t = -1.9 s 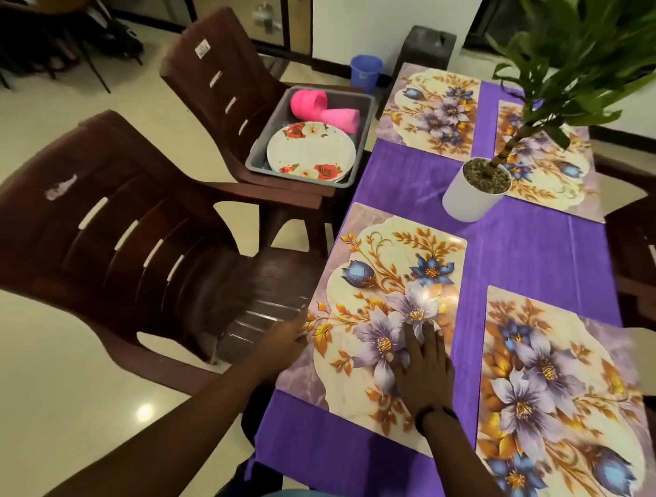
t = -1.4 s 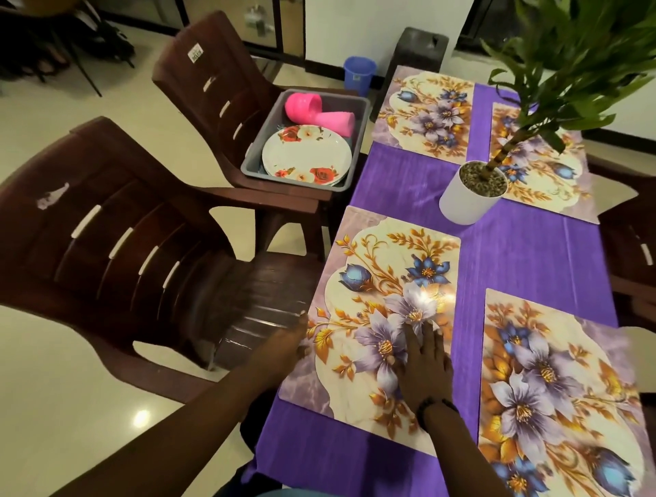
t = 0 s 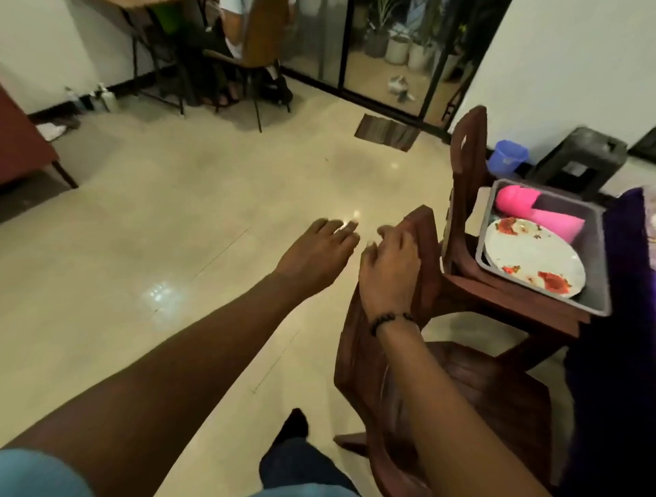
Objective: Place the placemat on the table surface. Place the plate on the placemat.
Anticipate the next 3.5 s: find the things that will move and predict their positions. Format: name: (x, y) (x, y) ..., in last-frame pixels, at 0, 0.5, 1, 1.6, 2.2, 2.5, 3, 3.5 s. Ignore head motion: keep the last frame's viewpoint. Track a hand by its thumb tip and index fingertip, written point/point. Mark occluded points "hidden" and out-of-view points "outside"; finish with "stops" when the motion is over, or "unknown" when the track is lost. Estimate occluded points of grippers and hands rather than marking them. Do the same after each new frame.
white rose-patterned plate: (534, 257) (534, 257) (534, 257) (534, 257) (530, 255) (525, 260) (535, 252) (552, 239)
left hand: (342, 250)/(346, 240) (394, 158)/(401, 159) (474, 159)/(494, 155) (523, 212)/(523, 216) (514, 226)/(508, 224) (501, 223)/(498, 225) (508, 215)/(500, 217) (548, 195)/(538, 204)
right hand: (373, 245)/(379, 232) (422, 183)/(431, 179) (484, 186)/(495, 188) (544, 261)/(555, 265) (556, 291)/(571, 300) (565, 296)/(571, 308) (584, 287)/(588, 293) (596, 278)/(592, 287)

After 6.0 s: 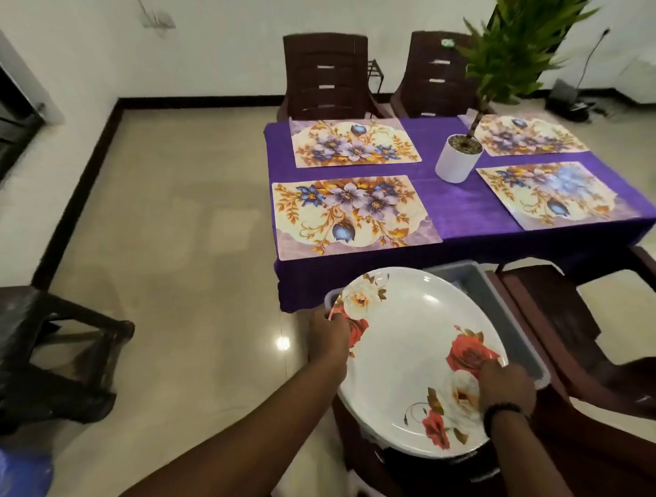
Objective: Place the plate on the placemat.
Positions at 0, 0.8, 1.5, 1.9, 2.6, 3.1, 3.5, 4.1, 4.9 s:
white rose-patterned plate: (418, 361) (337, 230) (337, 214) (341, 216) (340, 214) (340, 211) (340, 192) (292, 144) (339, 132)
left hand: (337, 309)/(337, 314) (295, 205)/(288, 212) (283, 199)/(287, 203) (284, 204)/(288, 208) (289, 191)/(284, 200) (292, 176)/(287, 184) (295, 157)/(289, 165) (259, 110)/(256, 115) (326, 103)/(324, 106)
right hand: (498, 366)/(502, 380) (397, 221)/(401, 232) (390, 210)/(396, 218) (394, 210)/(403, 214) (396, 211)/(402, 216) (397, 198)/(408, 214) (400, 175)/(409, 194) (344, 139)/(352, 153) (382, 138)/(382, 152)

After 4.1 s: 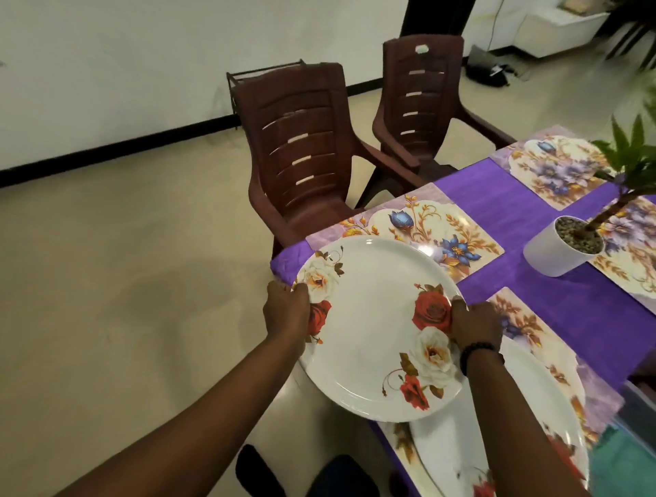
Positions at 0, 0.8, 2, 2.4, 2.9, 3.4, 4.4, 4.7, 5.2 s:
white rose-patterned plate: (379, 328) (399, 248) (413, 247) (411, 248) (372, 214) (288, 135) (309, 34) (324, 21) (367, 8)
left hand: (300, 283)/(292, 286) (358, 202)/(352, 203) (374, 204)/(374, 211) (374, 203)/(370, 211) (336, 168)/(338, 171) (254, 92)/(257, 91) (292, 9)/(292, 6) outside outside
right hand: (458, 296)/(467, 308) (470, 250)/(473, 267) (478, 269)/(484, 274) (475, 265)/(485, 270) (432, 226)/(445, 234) (340, 143)/(345, 153) (347, 34)/(348, 40) (353, 25)/(354, 30) (391, 12)/(393, 16)

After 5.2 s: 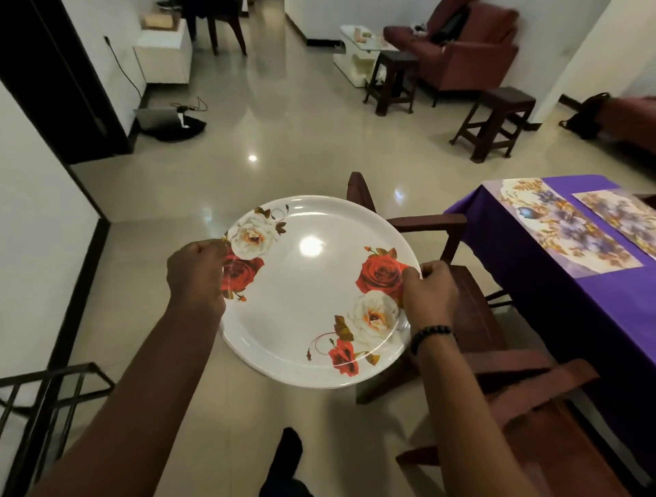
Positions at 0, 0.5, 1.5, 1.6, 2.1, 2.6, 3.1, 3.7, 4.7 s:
white rose-patterned plate: (320, 290) (309, 172) (398, 124) (410, 125) (463, 140) (511, 172) (539, 204) (545, 214) (538, 214)
left hand: (229, 247)/(231, 244) (253, 134)/(254, 137) (384, 98)/(385, 98) (399, 98)/(399, 100) (468, 114)/(469, 114) (530, 147)/(527, 151) (561, 184)/(558, 188) (563, 192)/(562, 198) (554, 191)/(552, 194)
right hand: (411, 267)/(415, 268) (376, 163)/(380, 167) (439, 135)/(440, 141) (449, 138)/(449, 142) (489, 158)/(488, 166) (531, 196)/(531, 202) (557, 228)/(552, 236) (560, 240)/(555, 247) (554, 243)/(554, 251)

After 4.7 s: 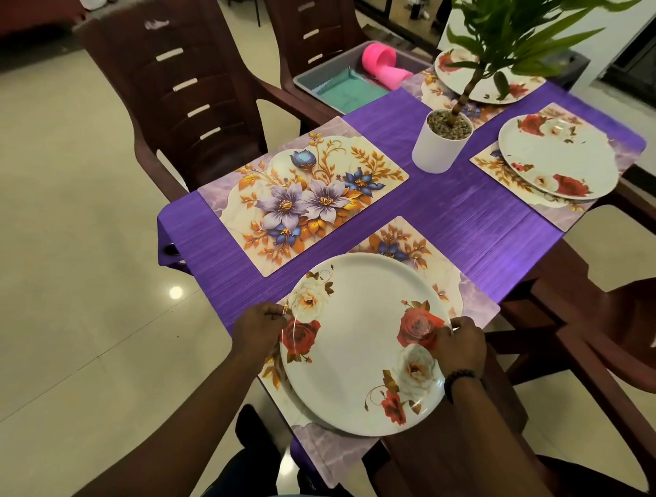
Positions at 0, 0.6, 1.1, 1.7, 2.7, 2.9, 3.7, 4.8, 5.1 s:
white rose-patterned plate: (367, 343) (367, 343) (368, 343) (362, 314) (279, 219) (292, 210) (313, 209) (327, 199) (327, 199)
left hand: (287, 313)/(283, 311) (289, 313)/(281, 316) (288, 312)/(278, 310) (270, 288)/(268, 293) (199, 161)/(209, 160) (223, 148)/(229, 151) (263, 144)/(267, 148) (200, 136)/(211, 140) (114, 106)/(128, 116)
right hand: (446, 328)/(452, 325) (444, 329)/(452, 322) (449, 328)/(457, 323) (447, 305)/(452, 296) (340, 227)/(346, 224) (351, 216)/(356, 214) (365, 215)/(370, 213) (261, 166)/(268, 154) (159, 129)/(169, 127)

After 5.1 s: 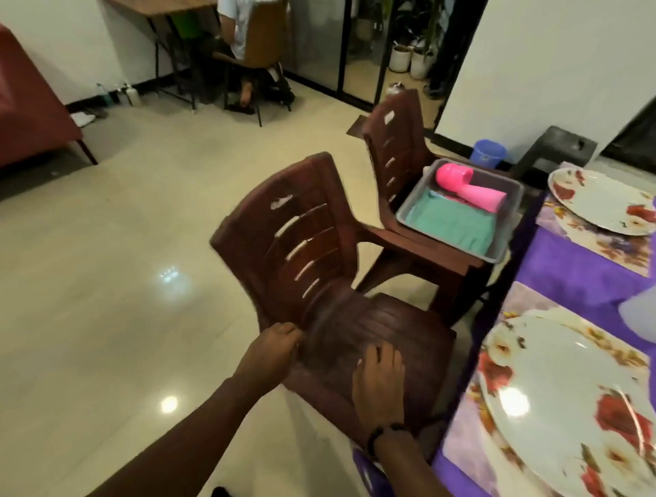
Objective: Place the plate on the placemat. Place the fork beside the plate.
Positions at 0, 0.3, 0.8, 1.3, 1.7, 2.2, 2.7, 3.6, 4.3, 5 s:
stack of pink tumblers: (482, 197) (482, 197) (482, 197) (482, 197) (482, 197) (482, 197) (482, 197) (482, 197) (488, 198) (499, 194)
left hand: (292, 345)/(299, 346) (190, 293)/(204, 285) (201, 177)/(210, 172) (260, 127)/(268, 125) (316, 79)/(323, 77) (393, 64)/(399, 64) (440, 89)/(444, 93) (481, 160)/(489, 167) (475, 191)/(504, 197) (487, 188)/(517, 193)
right hand: (362, 368)/(366, 357) (244, 308)/(245, 294) (244, 144)/(247, 134) (285, 127)/(289, 117) (329, 93)/(333, 88) (405, 86)/(411, 88) (440, 117)/(439, 132) (466, 164)/(460, 187) (472, 163)/(463, 187) (461, 164)/(455, 180)

